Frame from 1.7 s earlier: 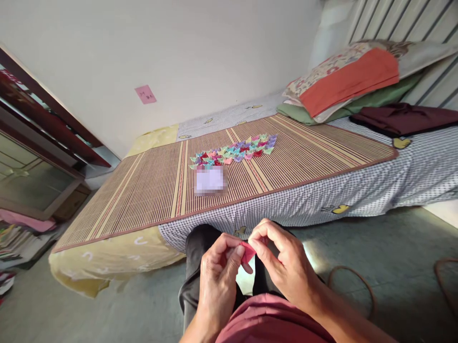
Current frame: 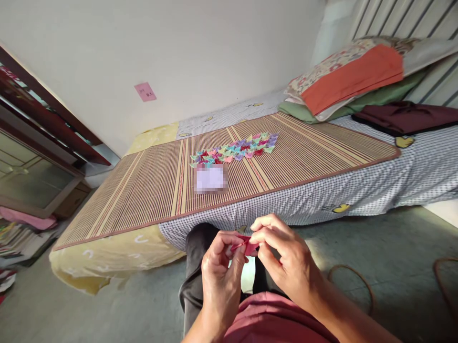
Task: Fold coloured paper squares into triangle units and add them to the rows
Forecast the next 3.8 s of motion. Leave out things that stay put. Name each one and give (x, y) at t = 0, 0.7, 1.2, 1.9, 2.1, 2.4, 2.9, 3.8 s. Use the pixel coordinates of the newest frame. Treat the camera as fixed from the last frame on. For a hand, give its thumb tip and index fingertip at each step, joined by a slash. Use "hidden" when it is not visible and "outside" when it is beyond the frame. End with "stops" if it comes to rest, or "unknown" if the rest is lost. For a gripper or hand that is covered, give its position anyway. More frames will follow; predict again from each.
red folded paper square: (248, 248) (244, 246) (246, 244) (245, 245) (242, 245) (241, 245) (249, 247) (238, 247)
left hand: (246, 244)/(246, 247) (245, 244)/(244, 243) (239, 242)/(243, 243) (240, 243)/(242, 240) (240, 242)/(239, 242) (238, 239)/(240, 243) (243, 241)/(241, 243) (237, 242)/(238, 252)
right hand: (263, 238)/(252, 248) (253, 239)/(252, 251) (253, 240)/(251, 252) (255, 241)/(251, 253) (253, 240)/(250, 253) (252, 239)/(249, 252) (253, 242)/(247, 248) (248, 244)/(248, 257)

